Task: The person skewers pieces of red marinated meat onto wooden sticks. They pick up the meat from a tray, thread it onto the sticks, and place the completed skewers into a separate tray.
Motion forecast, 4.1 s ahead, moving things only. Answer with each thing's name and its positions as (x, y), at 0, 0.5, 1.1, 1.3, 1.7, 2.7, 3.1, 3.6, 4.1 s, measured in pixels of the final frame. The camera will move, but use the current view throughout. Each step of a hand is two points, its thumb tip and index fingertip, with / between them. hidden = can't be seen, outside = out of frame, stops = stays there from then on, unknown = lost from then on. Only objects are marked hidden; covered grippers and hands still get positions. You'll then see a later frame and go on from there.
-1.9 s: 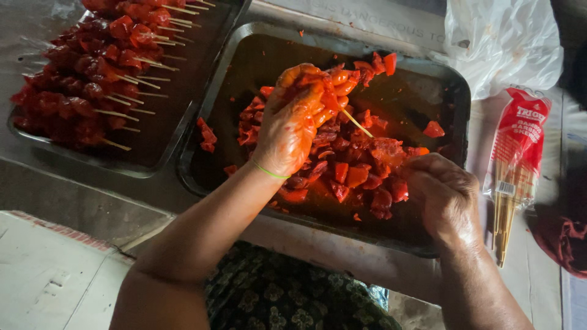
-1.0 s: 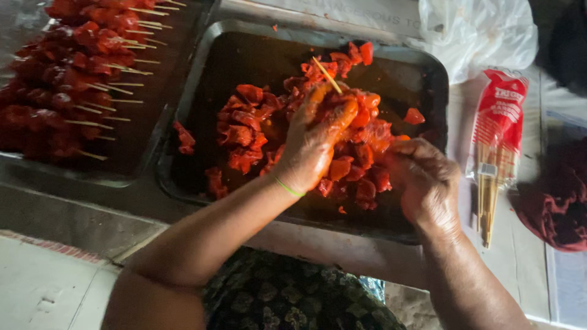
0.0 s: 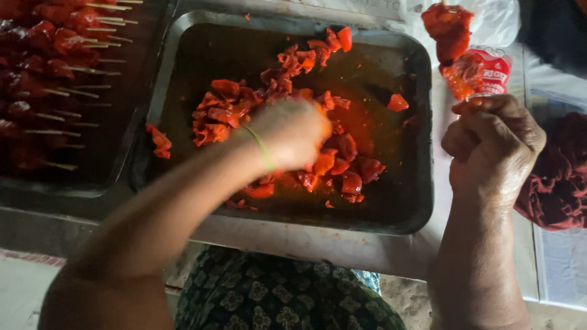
wooden skewer with red meat: (457, 62) (451, 66) (461, 62) (449, 62) (457, 62) (446, 61) (450, 57) (448, 62) (398, 81)
red marinated meat piece: (449, 30) (445, 41) (450, 36) (437, 35) (448, 40) (434, 37) (438, 31) (436, 34) (388, 58)
red marinated meat piece: hidden hidden hidden hidden hidden hidden hidden (199, 124) (194, 92)
left hand: (311, 141)/(316, 138) (260, 117)/(274, 76) (218, 131)/(224, 112) (220, 98)/(216, 92) (253, 123)/(256, 110) (187, 121)/(200, 108) (212, 99)/(214, 89) (190, 137)/(194, 122) (182, 84)/(188, 73)
right hand: (476, 115)/(477, 111) (472, 116)/(473, 114) (472, 112)/(473, 113) (464, 115)/(465, 112) (467, 107)/(469, 118) (460, 111)/(460, 107) (465, 106)/(462, 110) (458, 107)/(455, 107) (427, 124)/(423, 127)

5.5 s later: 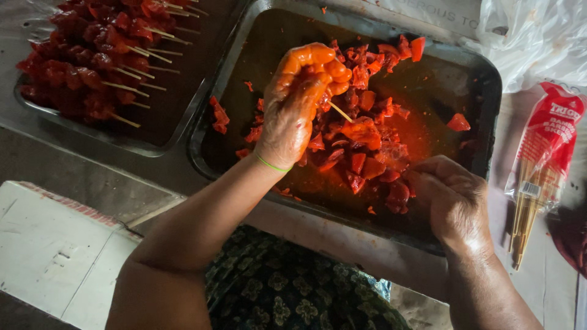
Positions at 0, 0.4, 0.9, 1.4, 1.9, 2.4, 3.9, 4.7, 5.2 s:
wooden skewer with red meat: (376, 142) (377, 141) (380, 141) (384, 140) (374, 122) (377, 124) (488, 88) (498, 94) (492, 94)
red marinated meat piece: (363, 132) (364, 130) (368, 130) (374, 132) hidden hidden (483, 80) (490, 81) (485, 82)
red marinated meat piece: (316, 84) (326, 89) (342, 100) (361, 113) (366, 108) (372, 117) (479, 62) hidden hidden
left hand: (319, 75)/(326, 59) (322, 71)/(333, 60) (328, 70)/(358, 62) (351, 84)/(377, 69) (366, 85)/(383, 86) (372, 96)/(390, 99) (346, 140)/(365, 138) (349, 139)/(357, 129) (329, 133)/(346, 128)
right hand: (419, 176)/(410, 172) (420, 176)/(412, 171) (421, 177)/(418, 171) (418, 174)/(417, 169) (414, 170)/(408, 161) (419, 170)/(416, 162) (506, 140)/(504, 142) (512, 141)/(510, 142) (510, 140)/(511, 138)

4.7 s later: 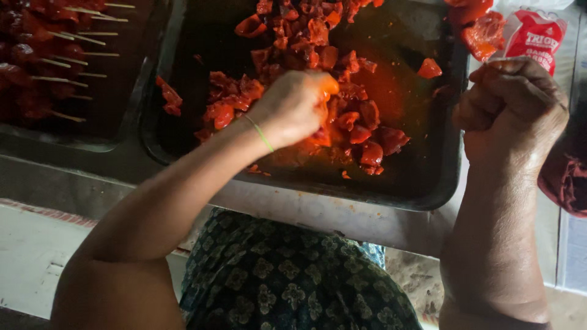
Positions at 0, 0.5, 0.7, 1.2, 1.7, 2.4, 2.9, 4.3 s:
wooden skewer with red meat: (479, 24) (473, 25) (475, 27) (465, 22) (383, 69) (363, 85) (362, 86) (361, 65)
red marinated meat piece: (470, 9) (464, 12) (466, 13) (458, 6) (371, 60) (351, 79) (349, 79) hidden
red marinated meat piece: hidden hidden hidden outside (339, 35) hidden hidden hidden
red marinated meat piece: hidden hidden hidden (286, 49) (257, 32) (270, 32) (288, 41) (325, 36)
left hand: (322, 101)/(330, 89) (298, 96)/(316, 88) (312, 116)/(316, 121) (280, 48)/(282, 32) (242, 24)/(249, 12) (252, 18)/(261, 5) (279, 22)/(284, 6) (343, 51)/(341, 31)
right hand: (496, 78)/(494, 80) (495, 77)/(496, 75) (495, 78)/(497, 77) (494, 83)/(493, 79) (435, 112)/(425, 104) (415, 115)/(409, 111) (408, 118)/(404, 110) (408, 108)/(403, 98)

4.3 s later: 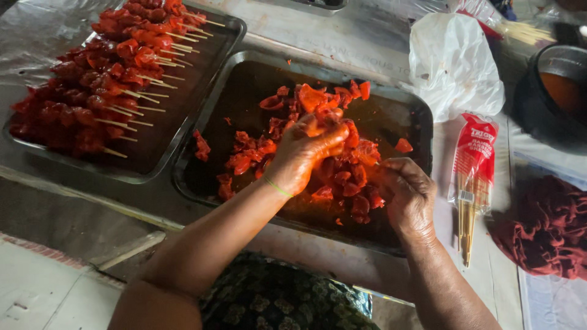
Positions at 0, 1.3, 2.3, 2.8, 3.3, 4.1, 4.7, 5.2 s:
wooden skewer with red meat: (352, 141) (352, 169) (347, 171) (344, 167) (345, 166) (430, 121) (441, 122) (441, 118)
red marinated meat piece: hidden (343, 166) (340, 168) (337, 163) (338, 163) (428, 118) (439, 118) (439, 115)
red marinated meat piece: (326, 119) (288, 138) (271, 132) (278, 129) (300, 134) (422, 94) (432, 92) (430, 85)
left hand: (339, 131)/(337, 117) (281, 137)/(276, 129) (260, 109)/(268, 106) (268, 111)/(275, 99) (285, 115)/(298, 104) (318, 150)/(327, 135) (270, 155)/(275, 146) (305, 159)/(328, 136)
right hand: (389, 176)/(385, 168) (395, 193)/(388, 186) (386, 200)/(384, 194) (380, 200)/(376, 194) (382, 190)/(378, 187) (451, 164)/(452, 175) (459, 163)/(454, 167) (461, 162)/(457, 165)

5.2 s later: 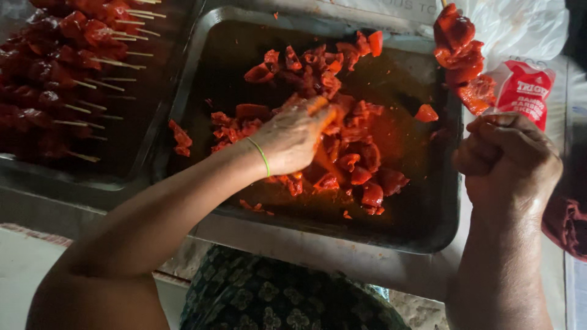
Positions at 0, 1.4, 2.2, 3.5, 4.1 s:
wooden skewer with red meat: (467, 72) (457, 78) (352, 124) (352, 119) (354, 119)
red marinated meat piece: (465, 68) (454, 73) (351, 123) stops
red marinated meat piece: (453, 29) (441, 38) (329, 109) (333, 105) (334, 104)
red marinated meat piece: hidden (314, 104) (259, 55) (270, 70) (294, 77)
left hand: (304, 134)/(328, 105) (310, 107)/(303, 106) (272, 62)/(263, 40) (285, 71)/(272, 54) (263, 60)/(281, 48)
right hand: (492, 126)/(487, 131) (484, 133)/(478, 133) (409, 160)/(400, 152) (407, 159)/(399, 156) (405, 163)/(398, 152)

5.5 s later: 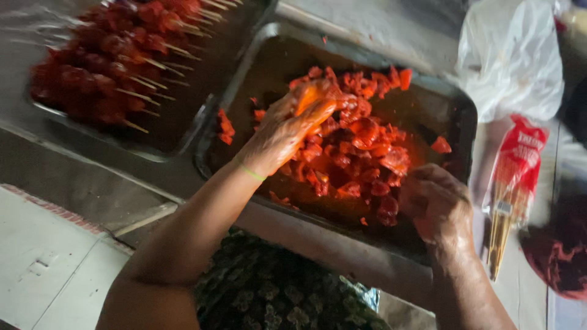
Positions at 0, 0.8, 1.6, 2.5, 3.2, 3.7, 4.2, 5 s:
wooden skewer with red meat: (372, 139) (218, 0) outside outside outside outside hidden hidden
bare wooden skewer: hidden hidden hidden hidden hidden hidden (500, 209) outside
red marinated meat piece: (341, 105) outside hidden hidden hidden hidden hidden hidden
left hand: (330, 115)/(339, 94) (131, 57)/(110, 36) (136, 44)/(118, 18) (140, 44)/(121, 20) (171, 65)/(164, 54) (229, 78)/(227, 64) (290, 62)/(289, 52) (335, 98)/(335, 96)
right hand: (418, 181)/(413, 176) (299, 47)/(300, 48) outside outside (408, 139)/(411, 126) (489, 209)/(495, 223) (510, 225)/(510, 228) (552, 325)/(549, 324)

